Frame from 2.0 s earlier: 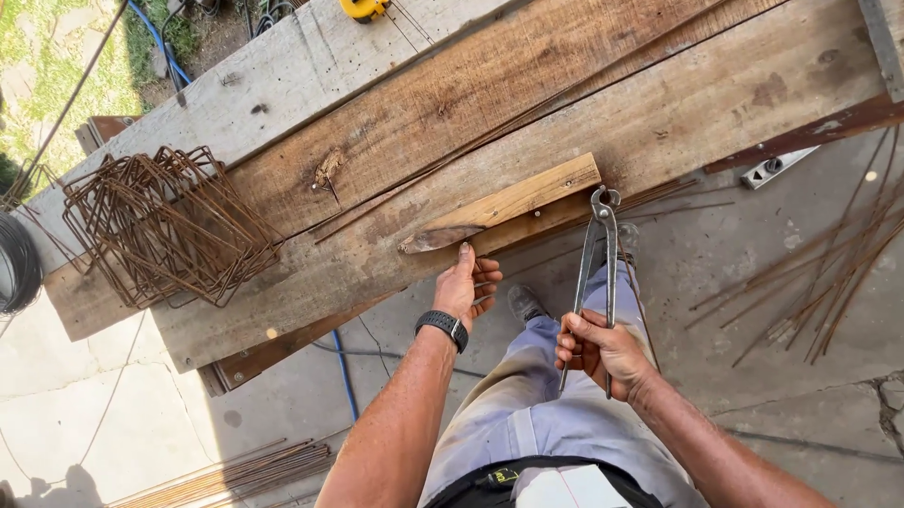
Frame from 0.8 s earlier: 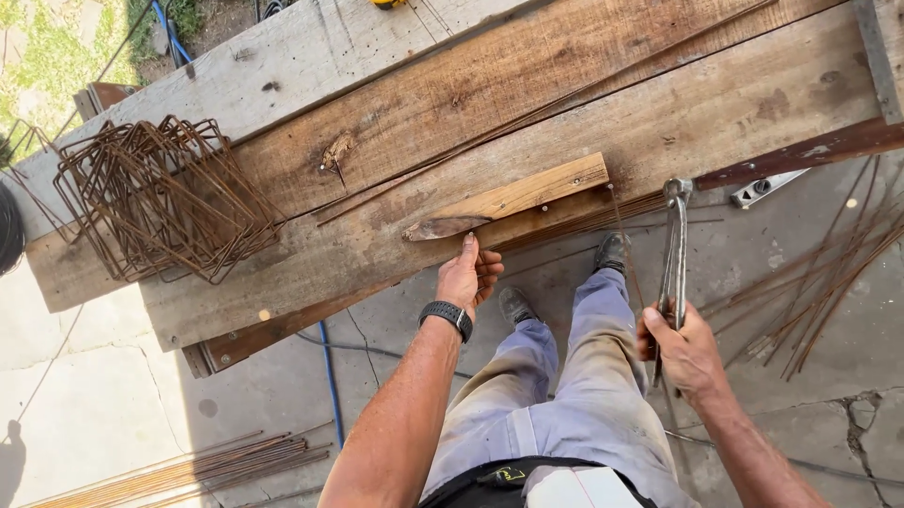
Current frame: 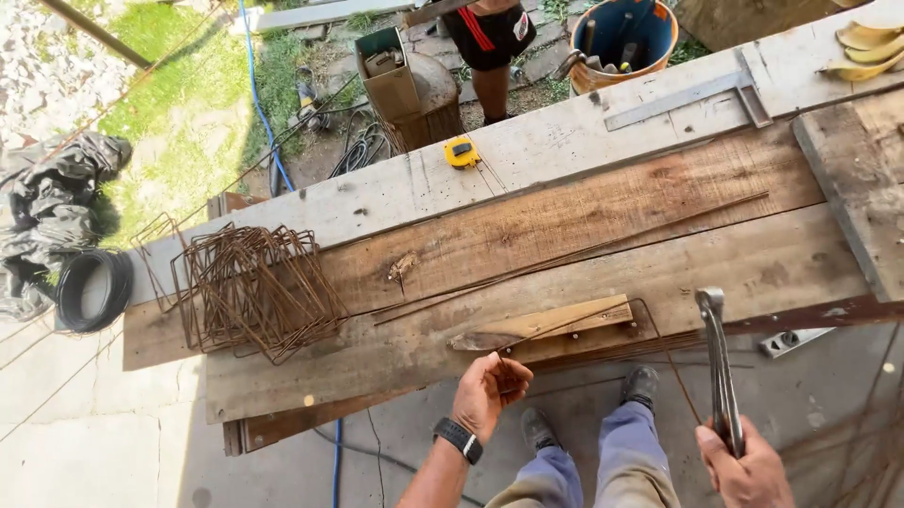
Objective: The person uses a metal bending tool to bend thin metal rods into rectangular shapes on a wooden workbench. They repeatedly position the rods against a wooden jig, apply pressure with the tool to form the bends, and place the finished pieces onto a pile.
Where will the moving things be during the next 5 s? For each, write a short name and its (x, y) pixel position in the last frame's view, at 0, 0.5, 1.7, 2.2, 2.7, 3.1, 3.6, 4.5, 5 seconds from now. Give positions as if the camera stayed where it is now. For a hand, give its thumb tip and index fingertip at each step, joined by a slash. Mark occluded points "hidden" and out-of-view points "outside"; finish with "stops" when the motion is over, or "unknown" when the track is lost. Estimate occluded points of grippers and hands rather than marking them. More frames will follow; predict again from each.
metal pincers: (720, 367) (676, 316) (706, 275) (727, 342) (727, 335) (723, 338) (677, 390) (632, 400) (623, 396)
bent thin rusty rod: (636, 299) (566, 324) (623, 320) stops
left hand: (493, 355)/(522, 372) (550, 361)/(565, 365) (568, 335)/(590, 365) (568, 333)/(591, 357) (568, 334)/(590, 358) (568, 334)/(590, 359) (570, 334)/(593, 360) stops
right hand: (703, 430)/(706, 435) (713, 370)/(732, 367) (754, 318)/(781, 327) (777, 348)/(751, 361) (769, 336)/(774, 362) (782, 380)/(812, 361) (693, 470)/(703, 470) (595, 460)/(599, 460) (580, 449)/(583, 448)

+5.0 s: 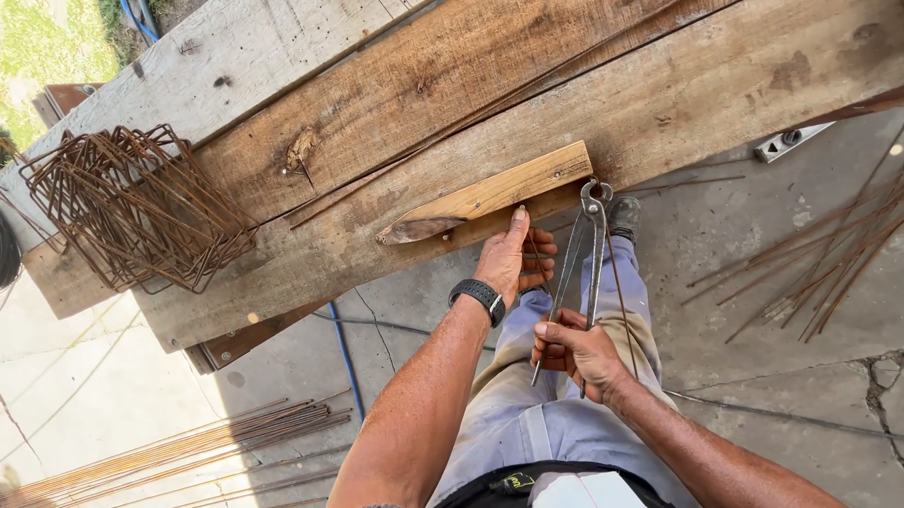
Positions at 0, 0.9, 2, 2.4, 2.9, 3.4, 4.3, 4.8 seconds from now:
metal pincers: (583, 265) (712, 264) (589, 269) (582, 264) (577, 262) (607, 278) (661, 252) (755, 177)
bent thin rusty rod: (579, 183) (592, 186) (578, 182) (581, 181) (581, 181) (587, 182) (591, 183) (568, 146)
left hand: (522, 208)/(549, 238) (519, 210)/(542, 262) (518, 207)/(536, 255) (519, 206)/(538, 254) (520, 207)/(539, 255) (521, 209)/(539, 254) (520, 213)/(542, 261) (522, 221)/(548, 232)
right hand: (536, 329)/(541, 325) (691, 356)/(672, 344) (564, 348)/(553, 359) (542, 343)/(547, 353) (530, 338)/(533, 350) (593, 369)/(564, 341) (640, 329)/(641, 333) (735, 335)/(734, 317)

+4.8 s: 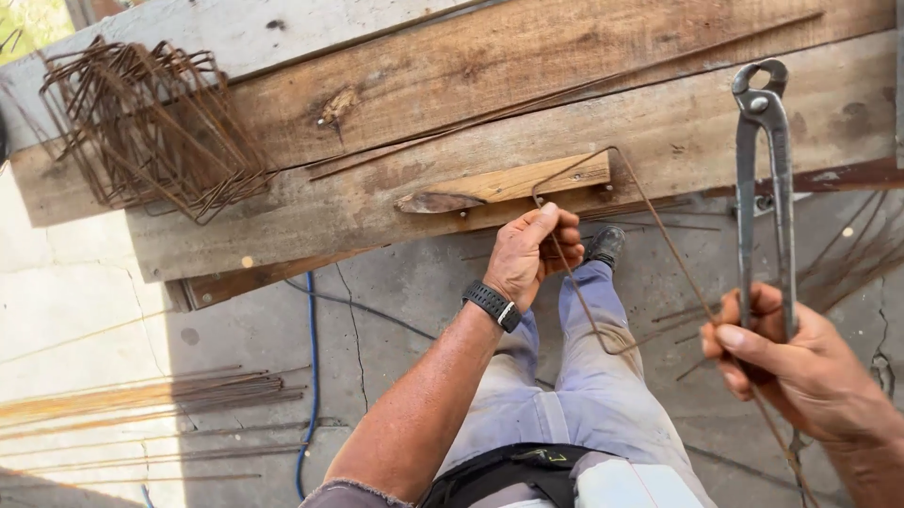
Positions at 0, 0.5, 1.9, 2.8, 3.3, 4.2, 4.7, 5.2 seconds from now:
metal pincers: (766, 205) (648, 143) (727, 235) (727, 217) (664, 258) (597, 264) (587, 263) (585, 260)
bent thin rusty rod: (610, 148) (548, 254) (549, 241) (551, 240) stops
left hand: (554, 208)/(574, 223) (452, 236)/(468, 277) (468, 220)/(497, 243) stops
right hand: (724, 338)/(725, 323) (699, 223)/(695, 216) (802, 256)/(768, 262) (781, 237)/(802, 272) (678, 350)/(681, 354) (552, 332)/(549, 336) (535, 325)/(533, 325) (530, 319)/(529, 318)

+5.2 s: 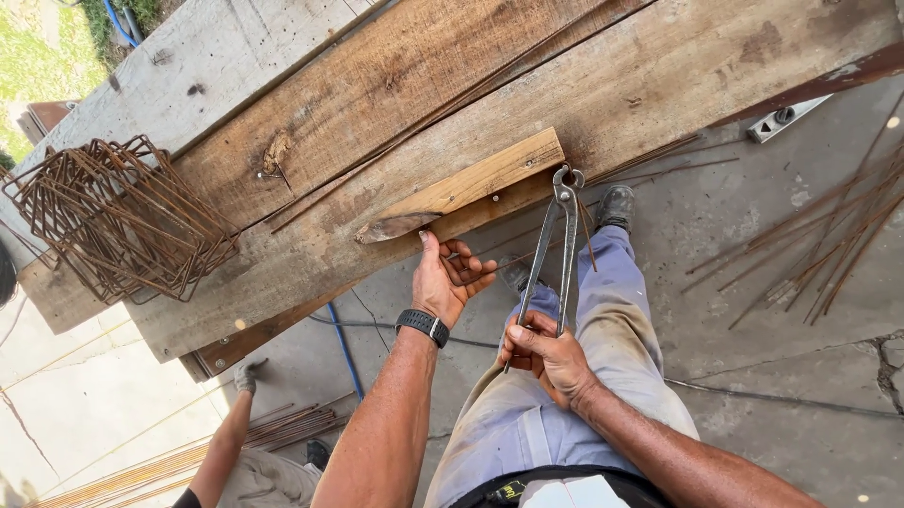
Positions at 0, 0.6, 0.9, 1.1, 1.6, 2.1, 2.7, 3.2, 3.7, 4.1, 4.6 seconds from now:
metal pincers: (552, 251) (570, 260) (662, 266) (679, 268) (698, 224) (611, 85) (506, 75) (514, 121) (582, 65) (577, 30) (545, 63)
bent thin rusty rod: (508, 231) (509, 234) (511, 238) (512, 239) (505, 236) (501, 218) (459, 182) (533, 199) (559, 201) (569, 240) (560, 248)
left hand: (422, 233)/(465, 252) (419, 235)/(464, 256) (425, 244)/(454, 264) (424, 243)/(452, 266) (431, 253)/(447, 265) (409, 228)/(431, 237) unknown
right hand: (508, 327)/(509, 325) (553, 342)/(536, 321) (674, 337)/(659, 342) (695, 335)/(681, 337) (704, 307)/(708, 319) (586, 170)/(593, 181) (601, 206)/(619, 203) (613, 193)/(610, 180) (632, 161)/(633, 158) (613, 142)/(636, 122) (590, 146)/(606, 133)

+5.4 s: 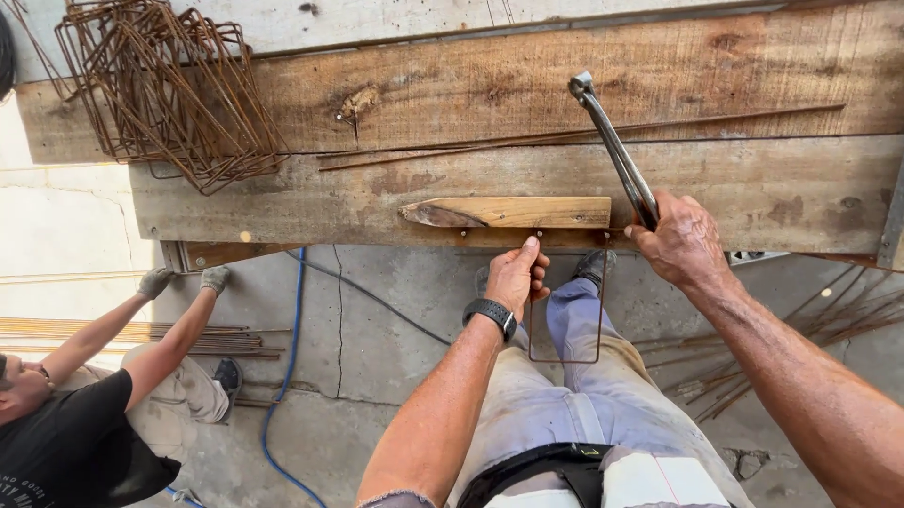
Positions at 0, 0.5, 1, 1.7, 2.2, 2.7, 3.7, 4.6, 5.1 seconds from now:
metal pincers: (616, 152) (707, 243) (695, 285) (689, 284) (614, 311) (566, 300) (658, 350) hidden hidden
bent thin rusty rod: (568, 298) (565, 293) (567, 288) (564, 290) (568, 293) (567, 298) (565, 294) (304, 205) (51, 102)
left hand: (536, 240)/(548, 262) (532, 239)/(543, 259) (532, 238)/(542, 259) (530, 238)/(540, 262) (533, 239)/(543, 264) (535, 240)/(544, 264) (534, 347)/(537, 353) (318, 273)/(326, 265) (128, 147)/(118, 158)
right hand: (634, 229)/(643, 219) (736, 291)/(726, 306) (759, 312)/(718, 315) (739, 334)/(758, 331) (593, 395)/(596, 388) (508, 350)/(511, 350) (679, 399)/(690, 418) unknown

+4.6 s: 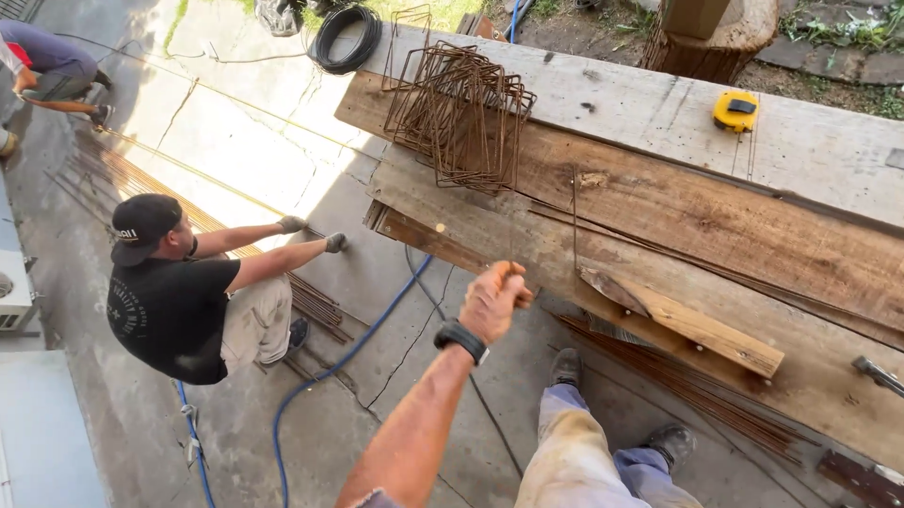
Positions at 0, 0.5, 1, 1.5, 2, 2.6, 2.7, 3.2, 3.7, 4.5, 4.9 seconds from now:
metal pincers: hidden hidden hidden outside outside (790, 450) (792, 446) (810, 463) outside (877, 486) (882, 479)
bent thin rusty rod: (542, 226) (412, 91) hidden hidden hidden hidden hidden hidden hidden hidden hidden
straight thin rusty rod: (727, 284) (727, 284) (742, 287) (715, 276) (618, 305) (596, 304) (591, 300) (578, 294) (576, 286) (585, 298) (590, 296)
left hand: (522, 277)/(526, 275) (434, 135)/(415, 139) (591, 225)/(590, 215) (597, 212)/(595, 213) (536, 247)/(521, 244) (497, 251)/(484, 245) (492, 249)/(480, 242) (506, 245)/(502, 227) (661, 336)/(665, 297) (656, 327)/(678, 291) (660, 328)/(677, 291)

